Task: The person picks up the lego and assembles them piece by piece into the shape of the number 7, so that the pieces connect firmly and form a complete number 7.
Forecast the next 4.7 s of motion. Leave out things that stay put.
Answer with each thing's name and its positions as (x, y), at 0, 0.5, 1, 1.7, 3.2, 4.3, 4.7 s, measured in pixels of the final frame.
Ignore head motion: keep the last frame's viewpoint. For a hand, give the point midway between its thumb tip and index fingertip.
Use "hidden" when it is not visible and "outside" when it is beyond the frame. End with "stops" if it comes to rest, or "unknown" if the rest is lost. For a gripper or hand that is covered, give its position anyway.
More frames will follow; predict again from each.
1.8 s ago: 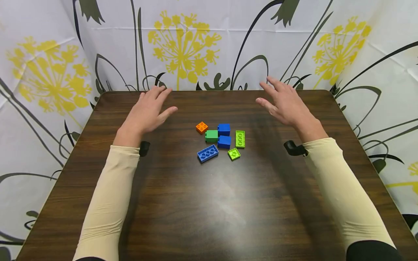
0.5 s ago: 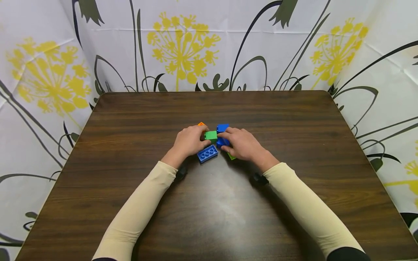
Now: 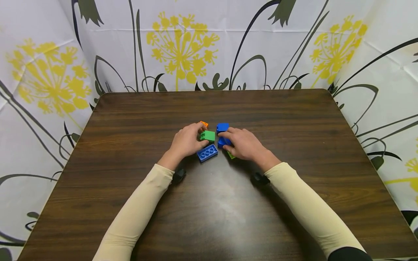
dark blue square brick: (223, 143) (225, 141) (223, 135) (212, 131) (208, 132) stops
right hand: (213, 142) (215, 139) (214, 134) (205, 130) (201, 131) (202, 132) (211, 127)

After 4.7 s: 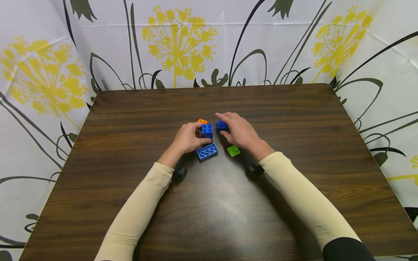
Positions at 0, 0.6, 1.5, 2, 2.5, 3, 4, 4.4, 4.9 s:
dark blue square brick: (221, 126) (221, 126) (228, 121) (220, 117) (208, 119) (205, 122) stops
right hand: (210, 125) (213, 127) (219, 121) (212, 119) (200, 120) (197, 123) stops

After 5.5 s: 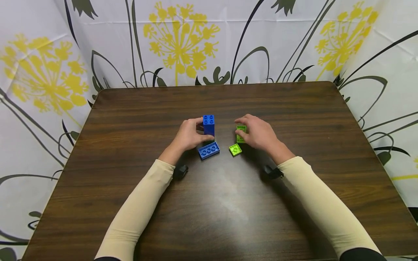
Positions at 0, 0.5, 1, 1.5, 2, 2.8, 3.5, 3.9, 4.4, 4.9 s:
long lime green plate: (241, 133) (240, 132) (238, 129) (230, 114) (210, 105) (201, 120) stops
right hand: (227, 128) (233, 135) (233, 130) (221, 115) (204, 107) (197, 120) stops

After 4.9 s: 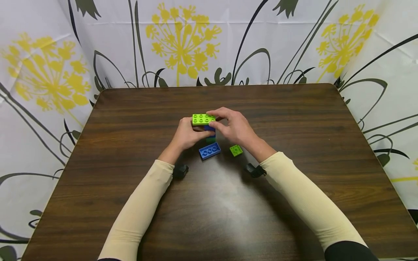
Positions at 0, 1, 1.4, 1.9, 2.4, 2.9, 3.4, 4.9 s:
small lime green square plate: (236, 151) (236, 151) (236, 150) (228, 153) (208, 161) (201, 164) (197, 163) (188, 137)
left hand: (203, 127) (204, 129) (191, 128) (189, 154) (198, 159) (193, 161) (190, 160) (179, 134)
right hand: (201, 119) (214, 127) (224, 151) (218, 152) (198, 157) (200, 152) (201, 150) (208, 145)

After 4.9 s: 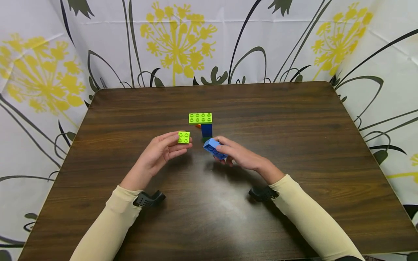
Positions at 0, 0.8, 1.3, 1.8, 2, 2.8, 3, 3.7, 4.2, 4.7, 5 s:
small lime green square plate: (184, 137) (183, 120) (183, 121) (183, 124) stops
long light blue brick: (214, 149) (199, 107) (188, 112) (188, 116) stops
left hand: (175, 134) (173, 117) (174, 114) (173, 112) (174, 113) stops
right hand: (204, 144) (193, 110) (183, 112) (182, 113) (185, 109) stops

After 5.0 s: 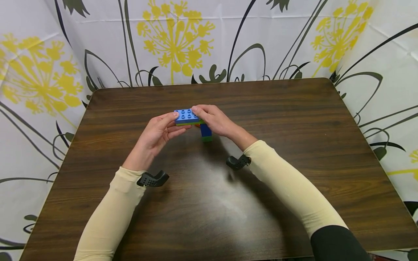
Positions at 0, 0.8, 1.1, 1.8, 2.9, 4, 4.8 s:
right hand: (184, 110) (184, 110) (183, 110) (184, 110) (184, 110) (197, 111) (202, 126)

